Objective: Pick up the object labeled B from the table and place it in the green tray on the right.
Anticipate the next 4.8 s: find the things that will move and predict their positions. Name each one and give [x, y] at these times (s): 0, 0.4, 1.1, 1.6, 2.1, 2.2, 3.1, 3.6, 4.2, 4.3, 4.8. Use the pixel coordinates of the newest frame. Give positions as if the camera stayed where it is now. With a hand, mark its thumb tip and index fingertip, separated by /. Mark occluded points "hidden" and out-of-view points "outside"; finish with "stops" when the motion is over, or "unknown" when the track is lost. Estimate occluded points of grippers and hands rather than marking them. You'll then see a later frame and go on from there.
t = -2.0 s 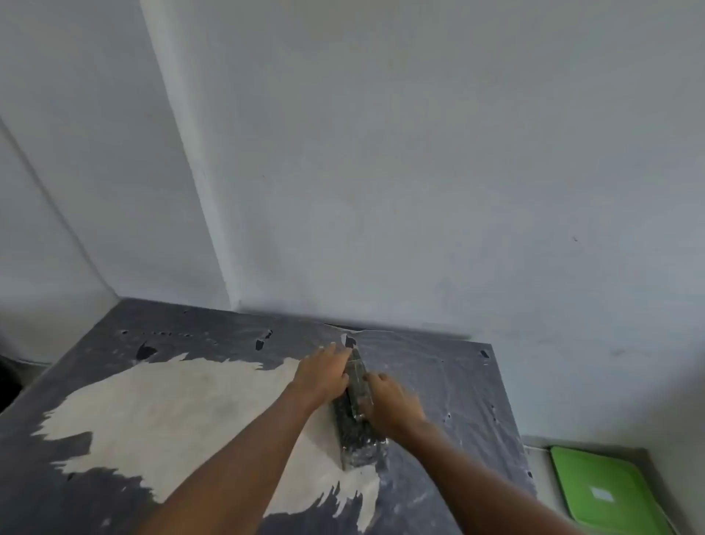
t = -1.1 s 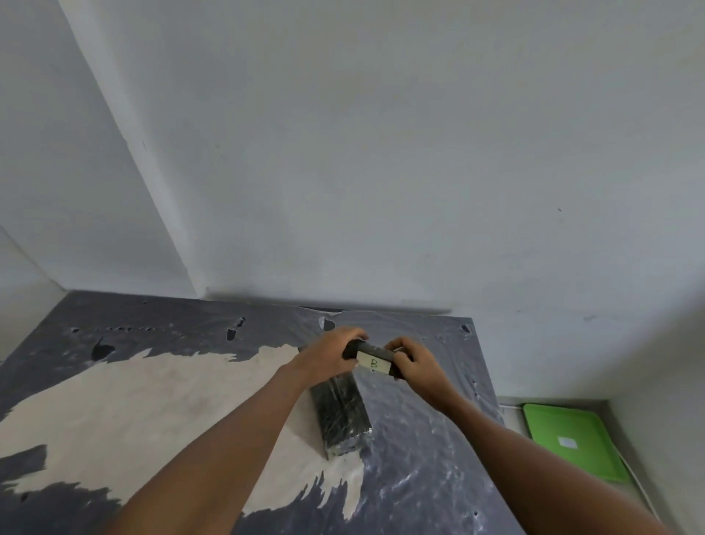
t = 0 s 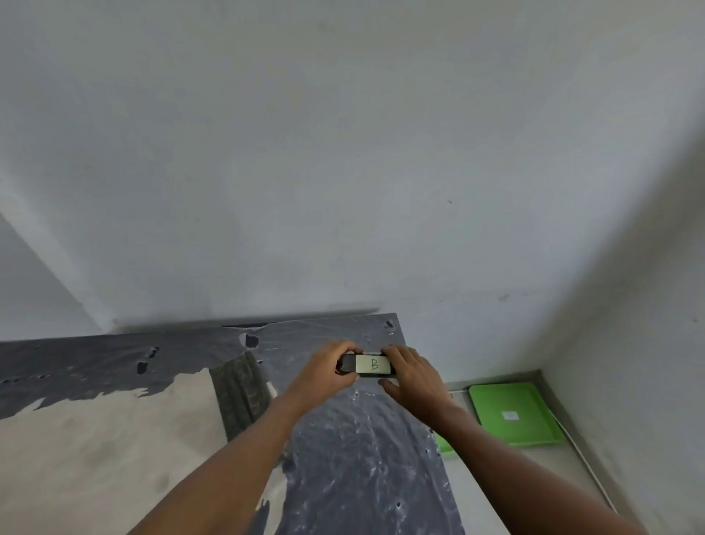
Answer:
small black block labeled B: [369, 364] [471, 388] [562, 391] [564, 380] [533, 413] [525, 419] [513, 417] [498, 405] [503, 402] stops
left hand: [358, 378]/[362, 356] [473, 407]/[474, 384] [549, 393]/[538, 370] [537, 386]/[528, 363] [518, 413]/[510, 393] [510, 421]/[504, 402] [497, 422]/[493, 406] [482, 419]/[476, 407] [485, 413]/[480, 400] [487, 413]/[482, 400] [494, 409]/[489, 393]
right hand: [380, 380]/[382, 352] [502, 401]/[496, 377] [596, 400]/[588, 381] [591, 380]/[582, 366] [552, 413]/[544, 401] [543, 421]/[536, 409] [527, 418]/[521, 409] [511, 404]/[504, 396] [516, 409]/[509, 395] [515, 410]/[509, 397] [525, 408]/[520, 393]

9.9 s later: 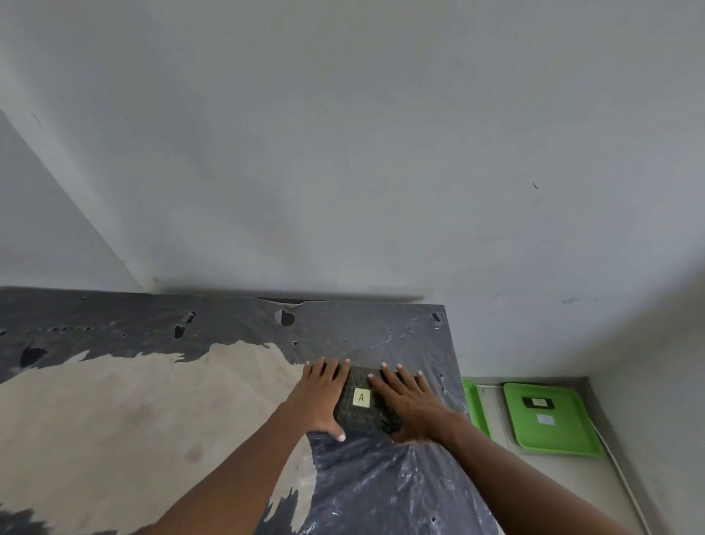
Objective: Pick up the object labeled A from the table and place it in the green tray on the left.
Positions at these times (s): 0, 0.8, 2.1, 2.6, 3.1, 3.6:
large black wrapped box labeled A: [366, 402] [494, 388] [504, 409] [477, 416] [451, 402] [444, 396]
left hand: [344, 439]/[349, 364] [490, 429]/[473, 355] [508, 434]/[500, 389] [477, 440]/[471, 400] [454, 419]/[447, 385] [441, 407]/[449, 384]
right hand: [388, 440]/[372, 371] [532, 420]/[539, 352] [540, 442]/[550, 402] [505, 446]/[513, 413] [489, 445]/[491, 418] [481, 445]/[483, 422]

